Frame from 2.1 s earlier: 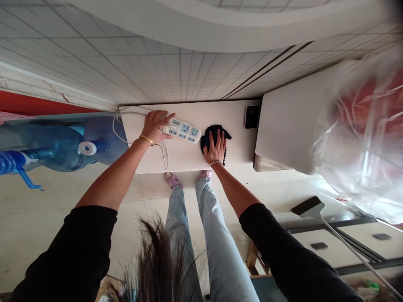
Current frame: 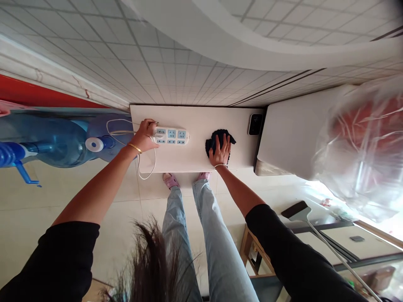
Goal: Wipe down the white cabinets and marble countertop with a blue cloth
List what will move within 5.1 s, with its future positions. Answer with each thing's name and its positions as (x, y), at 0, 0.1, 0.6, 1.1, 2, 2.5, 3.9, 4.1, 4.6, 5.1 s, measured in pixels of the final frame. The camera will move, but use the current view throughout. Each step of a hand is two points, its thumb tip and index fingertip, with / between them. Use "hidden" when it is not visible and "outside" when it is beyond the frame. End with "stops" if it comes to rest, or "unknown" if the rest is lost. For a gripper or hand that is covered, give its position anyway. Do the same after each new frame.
dark blue cloth: (220, 141) (219, 139) (191, 119) (189, 135) (144, 120) (212, 123) (149, 150) (152, 166) (151, 125) (156, 164)
white power strip with blue sockets: (170, 136) (171, 148) (161, 184) (162, 181) (165, 175) hidden (154, 194) (156, 197) (156, 194) (152, 194)
white charging cable: (132, 148) (133, 159) (131, 194) (127, 198) (132, 194) hidden (126, 208) (129, 209) (120, 181) (127, 204)
left hand: (157, 144)/(158, 126) (156, 155)/(160, 139) (146, 187)/(152, 175) (146, 186)/(155, 167) (153, 183)/(156, 169) unknown
right hand: (211, 149)/(216, 136) (213, 145)/(220, 132) (181, 122)/(191, 110) (185, 144)/(185, 131) (145, 129)/(143, 112) (203, 127)/(211, 113) (144, 159)/(136, 147) (151, 175)/(142, 167) (149, 135)/(146, 121) (157, 173)/(147, 168)

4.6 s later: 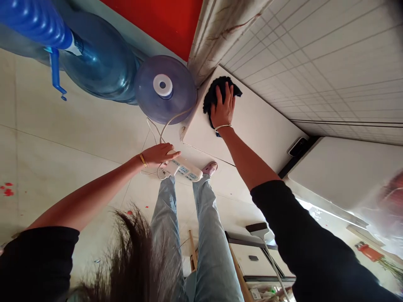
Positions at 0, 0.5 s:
dark blue cloth: (220, 96) (197, 138)
white charging cable: (153, 138) (155, 166)
right hand: (211, 105)/(216, 90) (193, 149)/(186, 138)

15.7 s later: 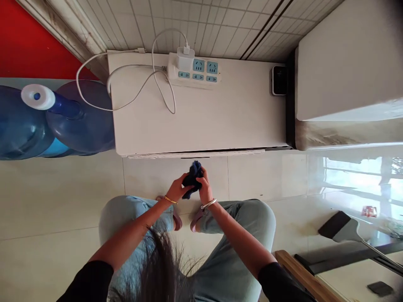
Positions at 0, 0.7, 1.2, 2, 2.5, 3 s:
dark blue cloth: (193, 179) (197, 175) (204, 179) (203, 159) (187, 158) (148, 158)
left hand: (194, 185)/(192, 177) (191, 172)/(188, 160) (185, 174)/(186, 174) (179, 157)/(176, 155) (168, 157)/(177, 156) (138, 159)/(144, 158)
right hand: (196, 177)/(197, 166) (205, 186)/(208, 167) (217, 183)/(219, 181) (236, 153)/(237, 152) (203, 156)/(198, 149) (160, 158)/(147, 156)

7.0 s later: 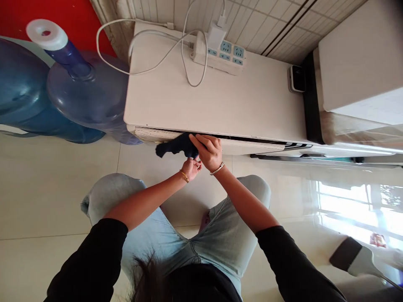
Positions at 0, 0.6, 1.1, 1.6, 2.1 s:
dark blue cloth: (180, 145) (247, 151) (182, 140) (215, 148) (254, 151)
left hand: (201, 163)/(196, 157) (200, 160)/(196, 154) (204, 143)/(200, 142) unknown
right hand: (198, 143)/(188, 137) (259, 147)/(253, 141) (188, 141)/(180, 134) (225, 145)/(221, 138) (270, 147)/(265, 141)

